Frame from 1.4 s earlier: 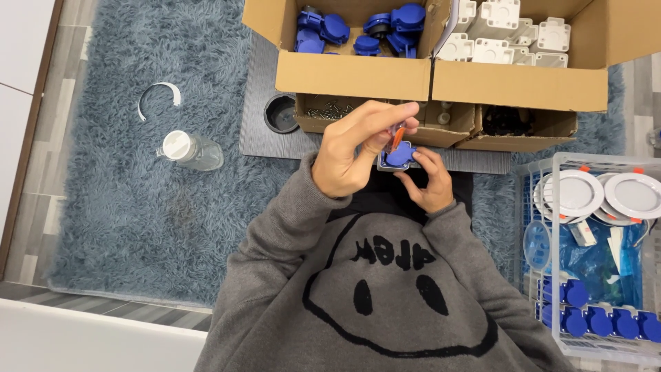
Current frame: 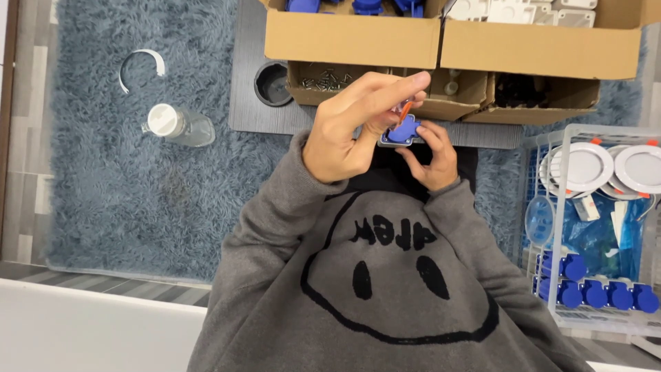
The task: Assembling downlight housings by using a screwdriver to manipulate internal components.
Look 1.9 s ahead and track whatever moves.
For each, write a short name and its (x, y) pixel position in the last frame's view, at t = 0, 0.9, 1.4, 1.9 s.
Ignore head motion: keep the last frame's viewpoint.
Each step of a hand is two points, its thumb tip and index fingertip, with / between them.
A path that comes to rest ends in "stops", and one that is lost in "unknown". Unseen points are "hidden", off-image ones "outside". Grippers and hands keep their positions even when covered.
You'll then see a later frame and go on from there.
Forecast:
orange-handled screwdriver: (404, 111) (317, 81) (318, 81) (295, 131)
left hand: (402, 113)/(426, 78) (326, 82)/(288, 64) (328, 77)/(293, 62) (287, 141)/(203, 121)

